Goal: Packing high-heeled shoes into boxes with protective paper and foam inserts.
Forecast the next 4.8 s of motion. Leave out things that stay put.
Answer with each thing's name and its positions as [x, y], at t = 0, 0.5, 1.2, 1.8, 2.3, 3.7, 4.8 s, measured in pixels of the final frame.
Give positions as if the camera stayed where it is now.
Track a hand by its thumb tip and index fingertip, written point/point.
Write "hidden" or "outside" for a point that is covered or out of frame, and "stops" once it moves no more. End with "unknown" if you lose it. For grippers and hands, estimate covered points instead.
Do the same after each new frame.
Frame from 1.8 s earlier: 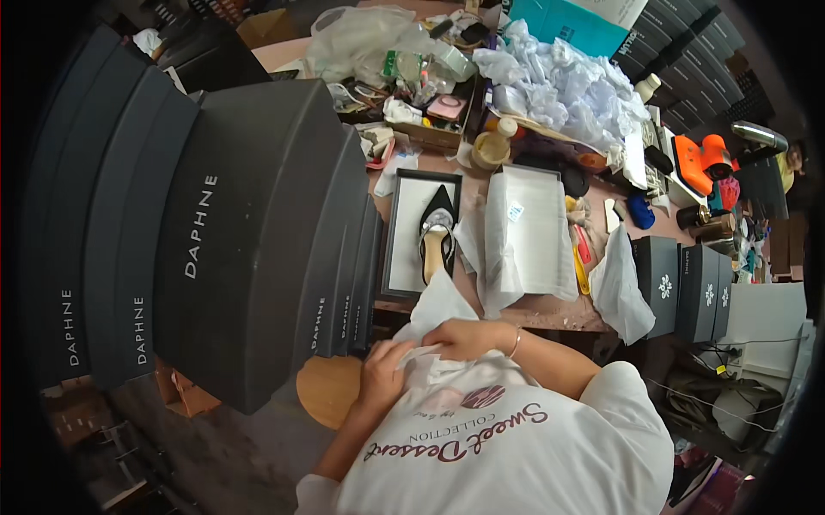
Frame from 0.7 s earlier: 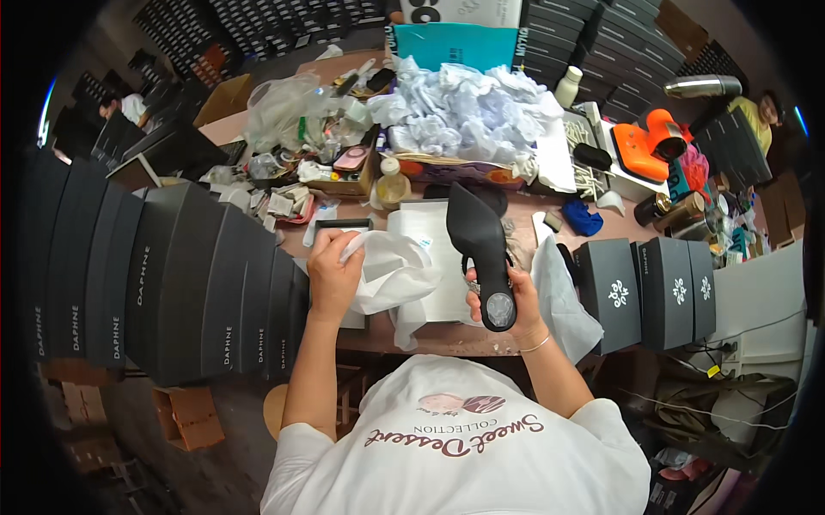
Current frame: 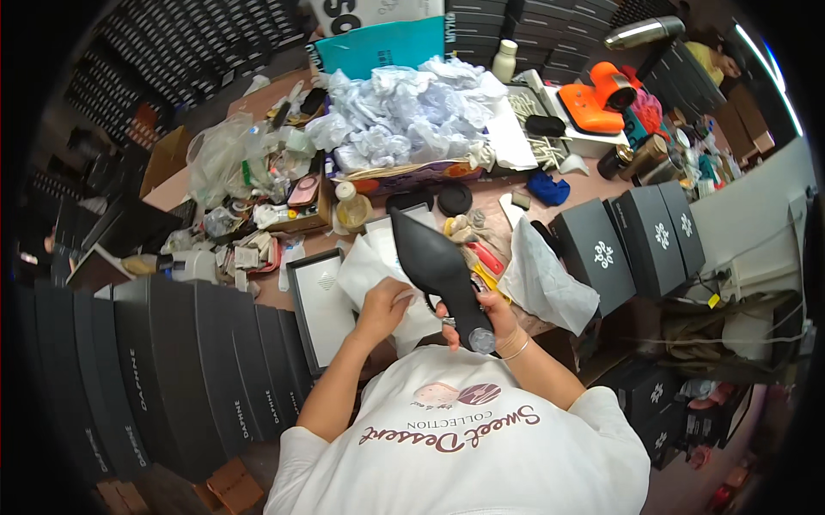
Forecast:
black high-heeled shoe with silver ornament: [440, 274] [431, 306] [453, 312] hidden hidden hidden hidden
white shoe dust bag: [374, 273] [379, 252] [414, 271] [452, 264] [421, 245] [441, 279] hidden
white tissue paper liner: [405, 290] [405, 290] [405, 290] [405, 290] [405, 290] [417, 268] [409, 276]
left hand: [402, 292]/[404, 284] [402, 278]/[407, 260] [441, 314]/[450, 290] [487, 349]/[499, 325] [398, 275]/[405, 264] [398, 326]/[389, 326] [400, 307]/[398, 273]
right hand: [482, 294]/[440, 295] [444, 322]/[433, 298] [460, 286]/[434, 281] [463, 280]/[456, 261] [415, 319]/[412, 287] [423, 302]/[420, 289] [519, 300]/[521, 277]

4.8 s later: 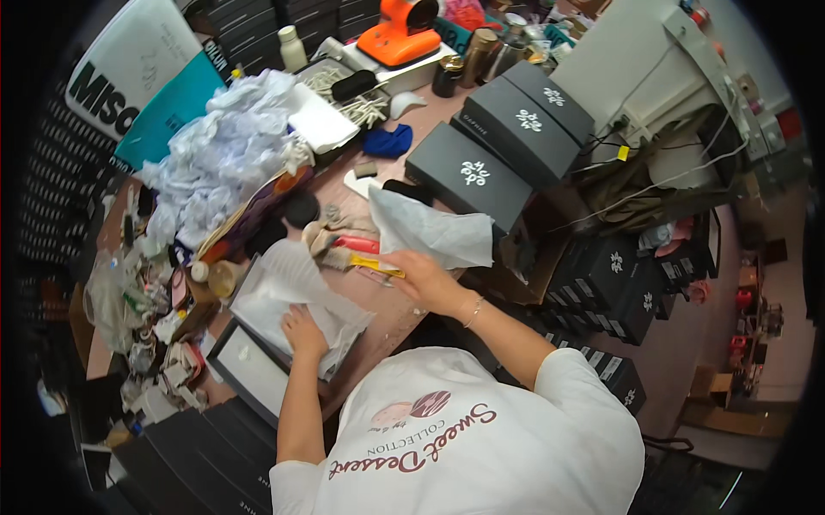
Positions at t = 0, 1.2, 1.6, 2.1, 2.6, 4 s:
shoe wrapped in white dust bag: [425, 232] [252, 360] [293, 344] [294, 309] [290, 299] [277, 295]
white tissue paper liner: [309, 299] [310, 277] [310, 277] [301, 277] [320, 279] [284, 272]
left hand: [320, 332]/[298, 303] [312, 363]/[307, 344] [269, 353]/[244, 335] [314, 310]/[297, 310] [316, 303]/[292, 305] [228, 361]/[217, 366]
right hand: [406, 270]/[392, 249] [328, 425]/[324, 433] [338, 367]/[306, 322] [336, 322]/[320, 297] [351, 277]/[331, 259] [317, 353]/[296, 351]

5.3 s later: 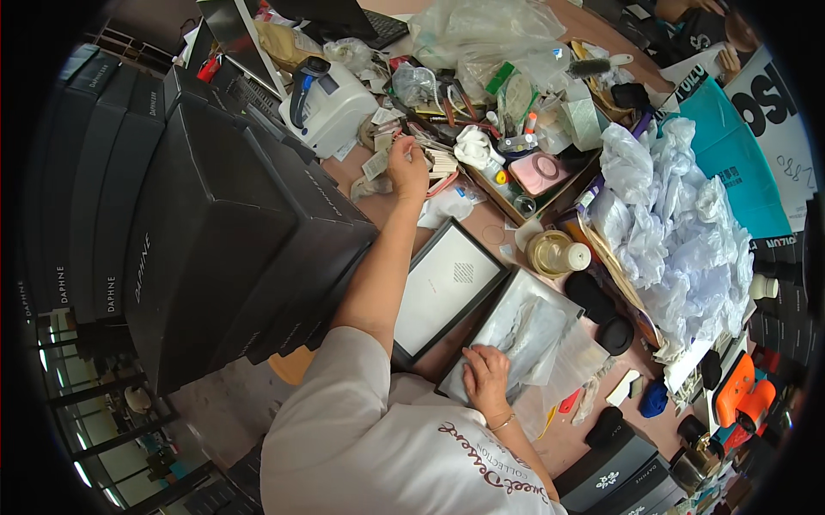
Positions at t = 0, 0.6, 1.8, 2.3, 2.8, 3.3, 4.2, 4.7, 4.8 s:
white product tag: hidden hidden [407, 153] [471, 260] [522, 363] [517, 357] stops
small bunch of white tags: hidden hidden [408, 154] [473, 265] [471, 348] [414, 158] stops
left hand: [412, 146]/[408, 139] [385, 117]/[384, 117] [419, 176]/[418, 165] [458, 250]/[459, 244] [461, 324]/[459, 322] [407, 154]/[397, 148] [409, 156]/[401, 158] [417, 160]/[412, 161] [414, 167]/[409, 166]
right hand: [468, 368]/[466, 353] [459, 369]/[457, 353] [467, 365]/[466, 350] [494, 366]/[503, 345] [527, 371]/[525, 368] [482, 402]/[490, 383] [493, 430]/[504, 414] stops

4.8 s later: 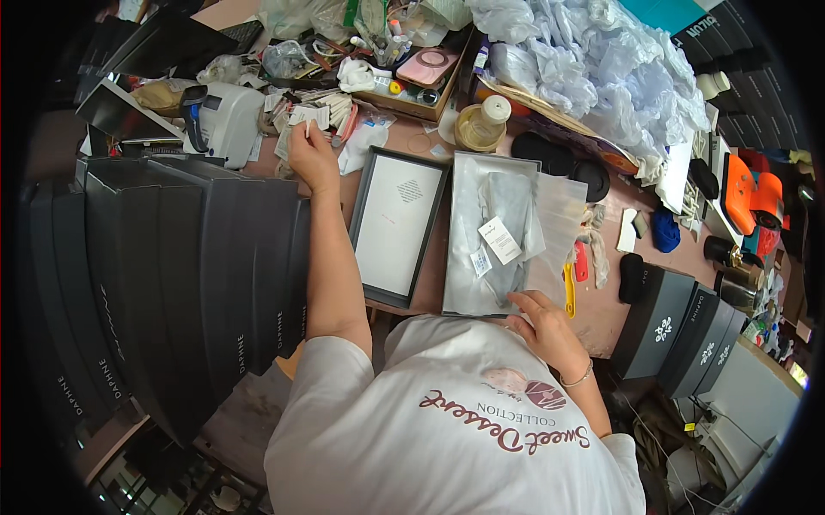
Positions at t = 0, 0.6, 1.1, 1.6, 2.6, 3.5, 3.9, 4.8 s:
dark gray shoebox lid: [397, 225] [397, 225] [397, 225] [390, 221] [554, 253] [442, 269] [452, 303] [469, 410]
dark gray shoebox base: [491, 234] [489, 236] [486, 229] [484, 236] [475, 222] [442, 259] [450, 289] [466, 400]
white tissue paper liner: [557, 234] [557, 234] [552, 255] [542, 249] [490, 212] hidden hidden hidden
left hand: [315, 122]/[311, 124] [327, 125]/[324, 125] [482, 295]/[485, 279] [420, 272]/[408, 261] [487, 254]/[477, 240] [417, 214]/[412, 206] [453, 201]/[450, 189] [440, 367]/[433, 353]
right hand: [513, 319]/[514, 299] [515, 318]/[516, 296] [541, 293]/[553, 269] [520, 277]/[542, 248] [586, 290]/[567, 277] [468, 287]/[472, 275] [449, 308]/[462, 292] [450, 405]/[447, 397]

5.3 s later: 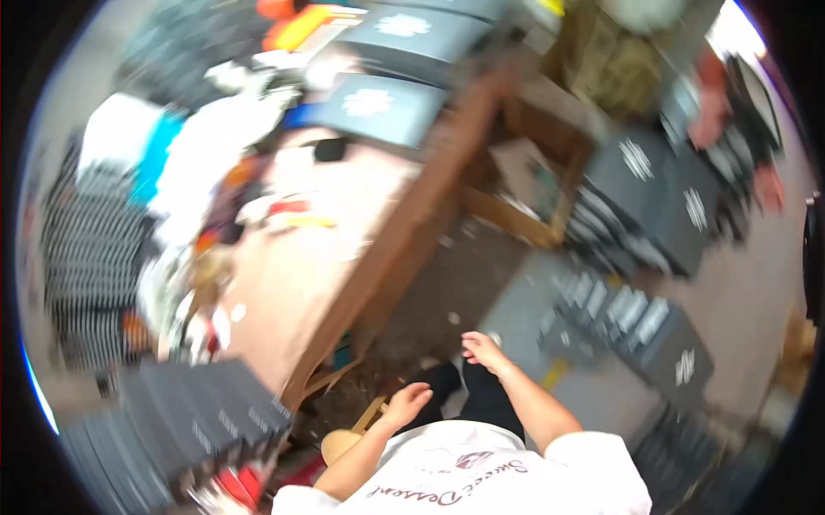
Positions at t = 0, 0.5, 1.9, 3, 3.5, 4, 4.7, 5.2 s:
dark gray shoebox lid: hidden [145, 502] [256, 288] [238, 339] stops
dark gray shoebox base: hidden [171, 513] [261, 293] [228, 275] [256, 273] [279, 266] stops
black pointed suede shoe: hidden hidden hidden [212, 265] [212, 265] [239, 272] [292, 236] [306, 234]
crumpled white shoe dust bag: hidden hidden hidden [153, 294] [153, 294] [205, 295] [223, 323] [223, 323]
white tissue paper liner: hidden hidden hidden [186, 262] [186, 262] [186, 262] [186, 262] [225, 264]
left hand: [428, 393]/[426, 385] [357, 423]/[350, 410] [280, 314]/[294, 307] [224, 309]/[243, 293] [236, 294]/[237, 286] [237, 302]/[234, 297] [267, 277]/[260, 276] [268, 278]/[262, 278]
right hand: [463, 339]/[460, 334] [159, 500]/[130, 493] [312, 297]/[305, 269] [233, 270]/[228, 265] [292, 284]/[288, 281] [279, 282]/[287, 273] [310, 242]/[315, 239] [289, 291]/[286, 287]

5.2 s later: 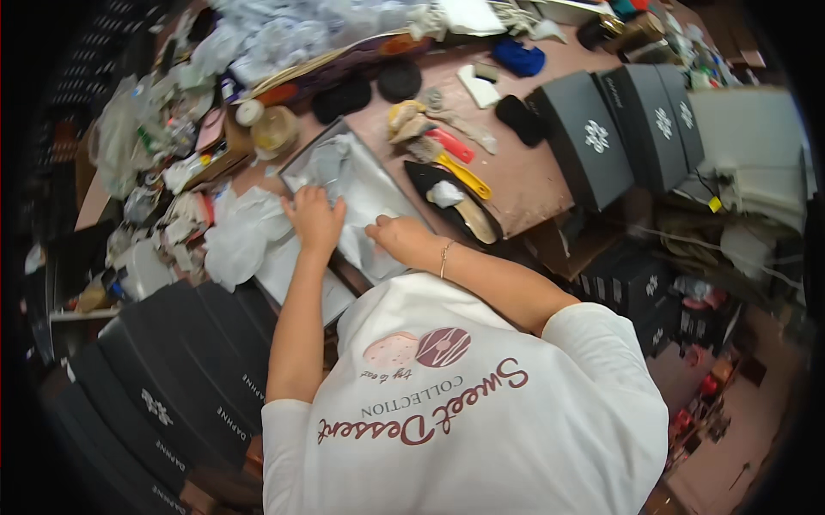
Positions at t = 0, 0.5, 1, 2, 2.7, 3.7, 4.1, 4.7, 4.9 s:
black pointed suede shoe: hidden [289, 203] [188, 344] [307, 265] [498, 161] [490, 164] stops
white shoe dust bag: [335, 180] [318, 267] [214, 344] [311, 301] [285, 286] [269, 285] [275, 317] [276, 257] [264, 268]
white tissue paper liner: [370, 206] [347, 166] [275, 275] [254, 269] hidden hidden hidden hidden hidden
left hand: [339, 200]/[324, 193] [287, 220]/[281, 229] [200, 356]/[202, 341] [312, 327]/[305, 307] [308, 233]/[293, 207] [293, 274]/[275, 239] [295, 312]/[279, 296] [289, 254]/[272, 230] [290, 269]/[267, 236]
right hand: [386, 243]/[380, 235] [440, 245]/[440, 194] [303, 295]/[301, 287] [363, 309]/[335, 262] [521, 186]/[530, 167] [376, 210]/[373, 197] [325, 298]/[301, 281] [347, 181]/[346, 137] [348, 197]/[341, 154]

